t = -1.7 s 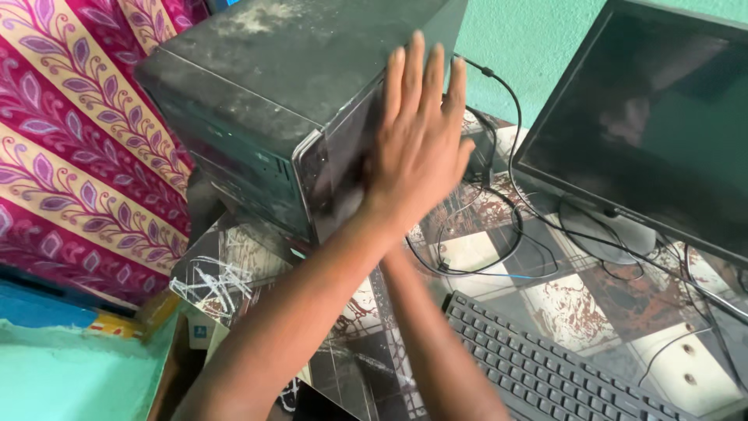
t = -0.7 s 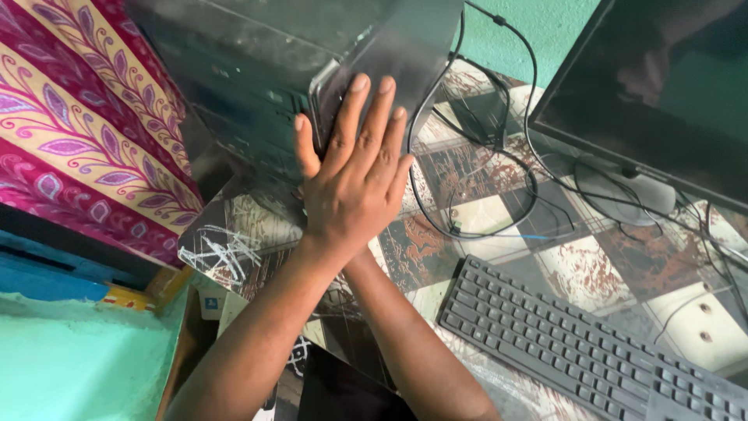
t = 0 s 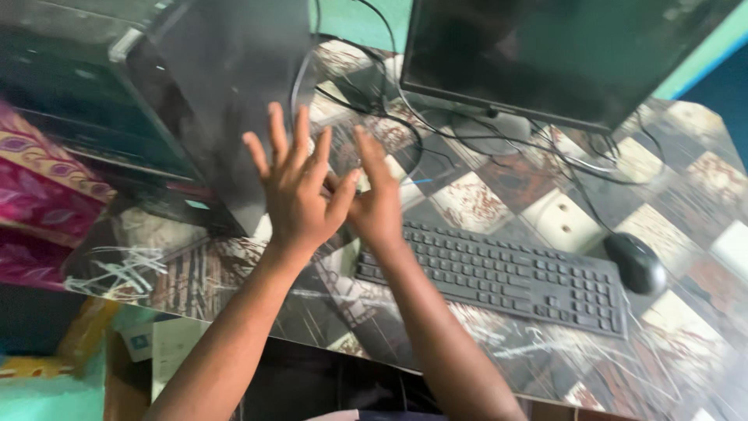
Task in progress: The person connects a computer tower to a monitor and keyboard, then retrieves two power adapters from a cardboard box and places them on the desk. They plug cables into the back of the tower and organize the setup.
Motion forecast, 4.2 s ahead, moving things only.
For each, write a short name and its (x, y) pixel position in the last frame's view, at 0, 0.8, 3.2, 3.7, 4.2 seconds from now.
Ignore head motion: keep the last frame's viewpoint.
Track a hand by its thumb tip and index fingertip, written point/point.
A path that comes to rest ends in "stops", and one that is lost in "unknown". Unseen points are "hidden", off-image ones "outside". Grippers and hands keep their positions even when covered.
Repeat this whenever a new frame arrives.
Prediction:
black flat-screen monitor: (549, 56) (549, 56) hidden (513, 76) (506, 91)
left hand: (357, 169)/(328, 126) (565, 308)/(572, 228) unknown
right hand: (332, 180)/(357, 132) (586, 243)/(616, 220) (506, 168)/(524, 149) (506, 164)/(516, 150) (502, 158)/(522, 145)

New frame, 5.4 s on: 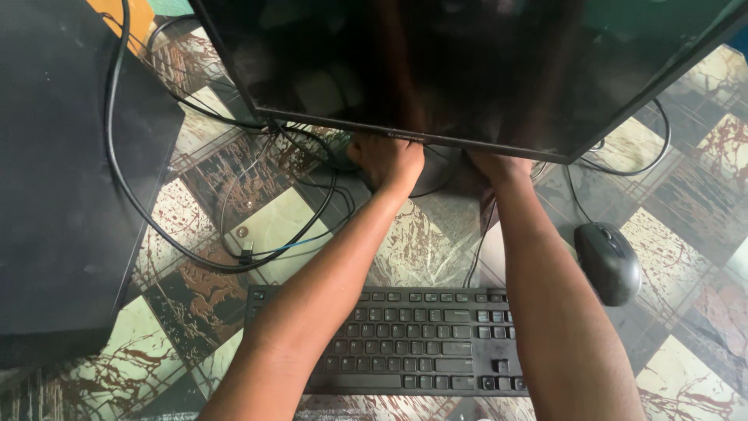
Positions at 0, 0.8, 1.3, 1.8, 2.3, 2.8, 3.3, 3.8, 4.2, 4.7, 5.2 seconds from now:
black flat-screen monitor: (450, 70) (450, 64) (450, 60) (433, 54) (421, 63) (457, 69) (461, 68) (456, 73) (455, 70) (453, 69) (469, 66)
left hand: (417, 131)/(403, 127) (416, 125)/(402, 125) (414, 129)/(409, 137) (413, 124)/(409, 140) (412, 145)/(399, 150) (422, 143)/(410, 150) (426, 139)/(411, 139) (399, 150)/(389, 144) (405, 148)/(396, 140) (404, 165)/(392, 158) (403, 166)/(389, 161)
right hand: (465, 130)/(486, 109) (452, 191)/(478, 152) (432, 196)/(459, 152) (489, 145)/(490, 138) (461, 115)/(463, 105) (440, 120)/(443, 111) (436, 120)/(440, 110) (433, 123)/(435, 114) (437, 125)/(440, 115) (443, 120)/(448, 109) (444, 121)/(450, 110)

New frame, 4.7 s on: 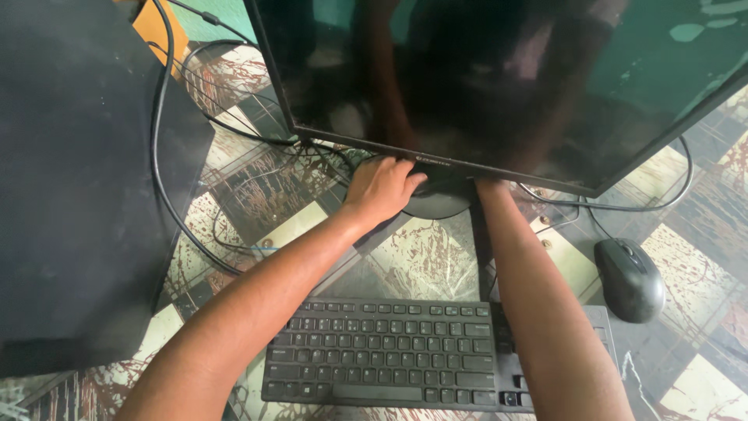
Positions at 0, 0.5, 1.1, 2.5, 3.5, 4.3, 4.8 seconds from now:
black flat-screen monitor: (473, 84) (492, 82) (486, 87) (468, 90) (484, 64) (486, 90) (486, 90)
black wired mouse: (629, 280) (629, 280) (629, 280) (629, 280) (629, 280) (620, 288) (710, 356)
left hand: (423, 177)/(410, 170) (422, 178)/(407, 173) (435, 169)/(412, 155) (425, 125)/(418, 122) (448, 219)/(425, 170) (455, 235)/(441, 193) (457, 216)/(444, 177)
right hand: (460, 133)/(465, 123) (462, 134)/(467, 124) (461, 134)/(468, 122) (456, 137)/(462, 124) (462, 219)/(475, 191) (597, 280)/(613, 255) (680, 346)/(690, 318)

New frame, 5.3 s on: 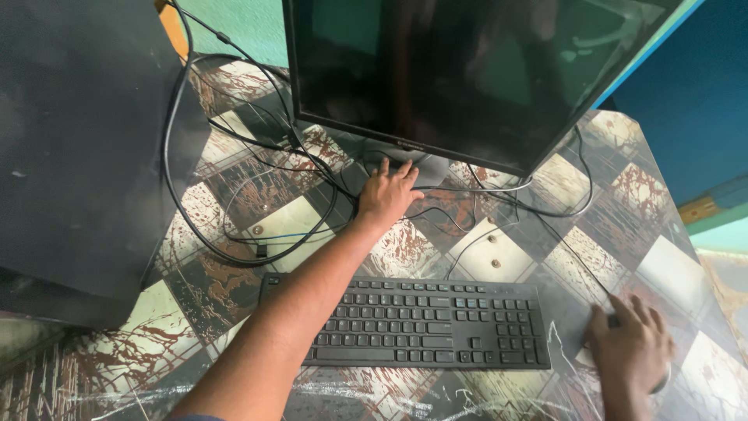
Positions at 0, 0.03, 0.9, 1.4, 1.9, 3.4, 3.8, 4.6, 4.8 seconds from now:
black flat-screen monitor: (456, 76) (456, 76) (473, 70) (470, 71) hidden (413, 178) stops
black wired mouse: (637, 349) (656, 358) stops
small USB dongle: (262, 249) (262, 249) (262, 249) (262, 249) (262, 249) (262, 249) (262, 249) (307, 264) (331, 270)
right hand: (592, 305)/(606, 291) (581, 296)/(596, 282) (450, 153)/(446, 142) (451, 158)/(454, 140) (446, 167)/(450, 152) (387, 318)/(393, 287) (377, 321)/(384, 291) (380, 318)/(391, 286) (386, 317)/(391, 283)

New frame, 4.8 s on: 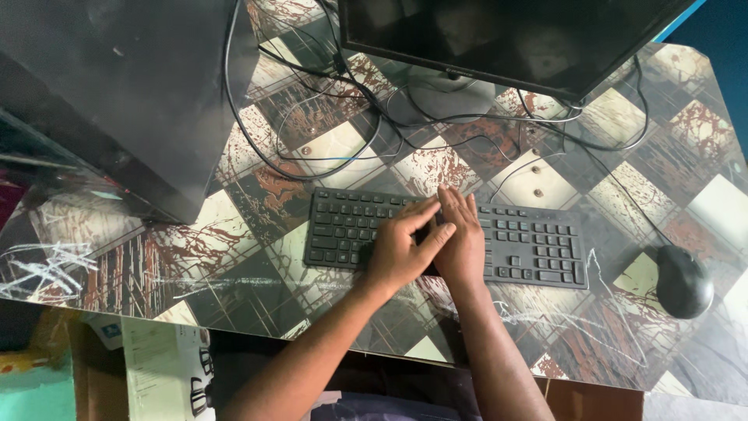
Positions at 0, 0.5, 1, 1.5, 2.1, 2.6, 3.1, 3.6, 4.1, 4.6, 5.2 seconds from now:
black computer tower: (117, 94) (117, 94) (117, 94) (117, 94) (117, 94) (117, 94) (117, 94) (117, 94) (117, 94) (125, 66) (135, 118)
small USB dongle: (381, 182) (446, 193) (447, 198) (444, 179) (454, 176) (454, 176) (446, 179) (338, 154) (246, 46) outside (226, 11)
left hand: (448, 226)/(432, 199) (440, 208)/(438, 187) (440, 194)/(437, 189) (444, 180)/(442, 163) (453, 179)/(452, 168) (451, 176)/(452, 167) (437, 179)/(441, 171) (335, 160)/(321, 146) (233, 104)/(203, 93) (215, 88)/(200, 74) (205, 88)/(196, 74)
right hand: (434, 218)/(441, 187) (453, 205)/(451, 190) (459, 197)/(452, 182) (444, 194)/(450, 183) (443, 193)/(455, 190) (454, 194)/(455, 179) (451, 192)/(456, 180) (355, 162)/(356, 154) (252, 50)/(251, 44) (225, 13)/(228, 6) (235, 23)/(232, 15)

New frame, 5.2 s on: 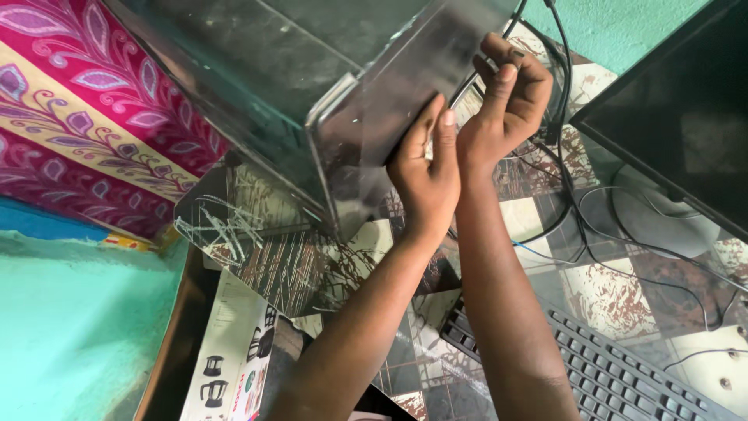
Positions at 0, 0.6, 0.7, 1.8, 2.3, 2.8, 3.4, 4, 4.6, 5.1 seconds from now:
black computer tower: (333, 88) (327, 76) (330, 77) (393, 61) (385, 59) (387, 67) (390, 80) (391, 89) (382, 86) (376, 90)
small USB dongle: (515, 55) outside outside (488, 157) (387, 186) (394, 220) (496, 266) (471, 238) (449, 208) (437, 189)
left hand: (445, 116)/(440, 97) (398, 123)/(392, 105) (402, 126)/(393, 108) (379, 101)/(321, 95) (348, 81)/(315, 69) (402, 153)/(346, 102) (423, 203)/(380, 157) (430, 215)/(379, 174) (414, 210)/(380, 178) (405, 207)/(379, 182)
right hand: (510, 66)/(510, 57) (523, 2)/(516, 9) (523, 1)/(516, 7) (489, 169)/(481, 162) (388, 197)/(390, 188) (402, 233)/(399, 218) (500, 279)/(503, 257) (473, 244)/(468, 225) (453, 218)/(458, 207) (441, 201)/(444, 193)

